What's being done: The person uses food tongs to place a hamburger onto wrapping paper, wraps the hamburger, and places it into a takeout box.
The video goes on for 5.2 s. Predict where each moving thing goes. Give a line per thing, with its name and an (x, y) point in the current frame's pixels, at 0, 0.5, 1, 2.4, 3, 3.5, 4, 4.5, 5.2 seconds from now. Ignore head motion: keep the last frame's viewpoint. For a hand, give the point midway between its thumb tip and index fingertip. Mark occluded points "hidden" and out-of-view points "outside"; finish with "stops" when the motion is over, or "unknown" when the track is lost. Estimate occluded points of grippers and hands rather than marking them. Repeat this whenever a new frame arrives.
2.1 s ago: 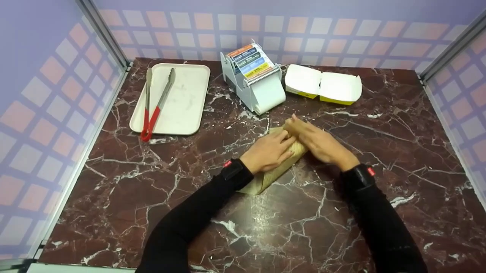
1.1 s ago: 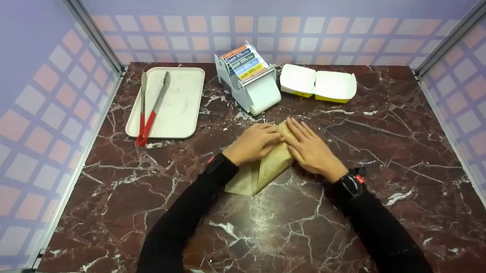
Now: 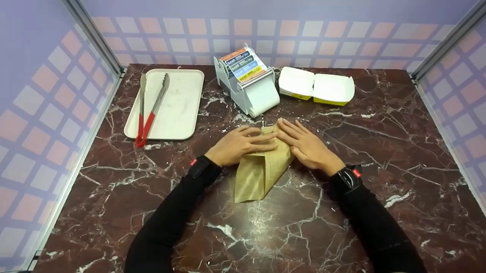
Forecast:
hamburger in brown wrapping paper: (270, 155) (277, 154) (280, 149) (288, 134) (290, 138) (291, 139) (293, 143) (292, 145) (283, 146)
left hand: (263, 148) (271, 147) (270, 145) (270, 126) (272, 127) (283, 128) (285, 130) (290, 125) (283, 117)
right hand: (280, 134) (279, 136) (274, 161) (299, 133) (300, 131) (303, 124) (302, 127) (300, 129) (281, 134)

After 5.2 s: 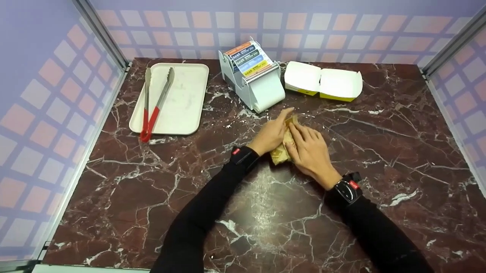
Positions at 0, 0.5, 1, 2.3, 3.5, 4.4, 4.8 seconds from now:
hamburger in brown wrapping paper: (288, 142) (284, 144) (283, 143) (287, 146) (296, 148) stops
left hand: (288, 113) (279, 117) (286, 137) (284, 147) stops
right hand: (286, 130) (283, 133) (284, 133) (287, 135) (282, 85) (275, 82) (275, 84)

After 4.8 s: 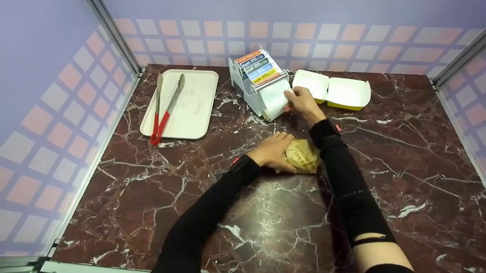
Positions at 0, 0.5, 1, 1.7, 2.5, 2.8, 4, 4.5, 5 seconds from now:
orange sticker label: hidden (271, 80) (271, 80) (272, 82) (270, 81) (265, 76) (300, 125) (298, 127) (298, 130)
right hand: (283, 92) (282, 95) (283, 98) (283, 74) (273, 67) (268, 63) (297, 118) (295, 122) (295, 124)

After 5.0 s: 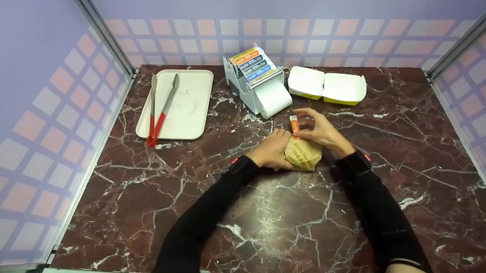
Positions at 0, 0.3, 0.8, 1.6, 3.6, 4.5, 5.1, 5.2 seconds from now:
hamburger in brown wrapping paper: (302, 153) (303, 153) (302, 154) (304, 155) (298, 153) (298, 153) (295, 140) (295, 137)
yellow and white takeout box: (326, 86) (326, 86) (326, 86) (326, 86) hidden (329, 95) (332, 107) (332, 116)
orange sticker label: (295, 127) (295, 131) (297, 138) (301, 142) (293, 138) (294, 138) (289, 125) (289, 123)
left hand: (291, 151) (291, 150) (290, 150) (290, 149) (288, 148) (287, 148) (284, 138) (284, 137)
right hand: (292, 121) (291, 126) (293, 132) (289, 150) unknown

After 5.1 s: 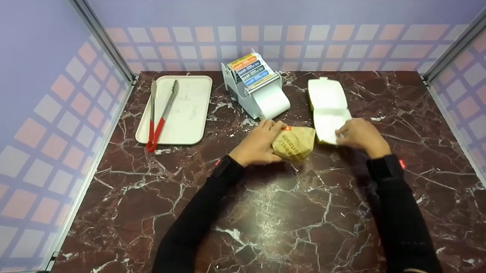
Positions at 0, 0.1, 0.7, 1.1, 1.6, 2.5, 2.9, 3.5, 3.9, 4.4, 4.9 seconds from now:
hamburger in brown wrapping paper: (293, 143) (293, 141) (296, 144) (296, 145) (296, 144) (295, 152) (298, 153) (299, 155) (297, 161) (296, 163) (294, 166)
yellow and white takeout box: (330, 111) (329, 119) (301, 133) (291, 151) stops
orange sticker label: (287, 129) (287, 127) (290, 127) (290, 128) (290, 127) hidden hidden hidden hidden (290, 147) (291, 151)
left hand: (282, 142) (283, 141) (288, 143) (287, 144) (287, 143) (284, 148) (283, 144) (273, 153) (274, 154) (285, 164) (282, 166)
right hand: (333, 136) (330, 146) (299, 159) (297, 171) (311, 141) (302, 147) (303, 148) (301, 152) stops

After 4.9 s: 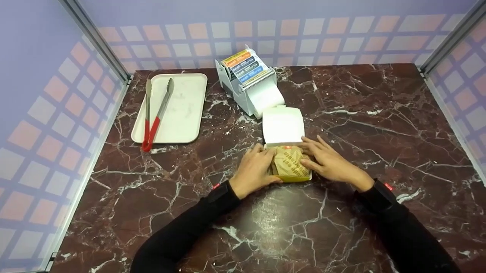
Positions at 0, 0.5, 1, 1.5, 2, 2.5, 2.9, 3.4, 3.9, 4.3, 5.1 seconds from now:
yellow and white takeout box: (286, 144) (288, 144) (287, 145) (286, 145) (286, 145) (286, 145) (286, 144) (285, 142) (286, 141) (288, 154) (284, 157)
left hand: (277, 162) (277, 161) (278, 166) (275, 157) (274, 155) (275, 155) (276, 156) (272, 153) (266, 141) (267, 142) (271, 155)
right hand: (296, 150) (296, 155) (299, 158) (298, 160) (297, 158) (299, 154) (299, 151) (298, 148) (301, 140) (302, 142) (295, 157)

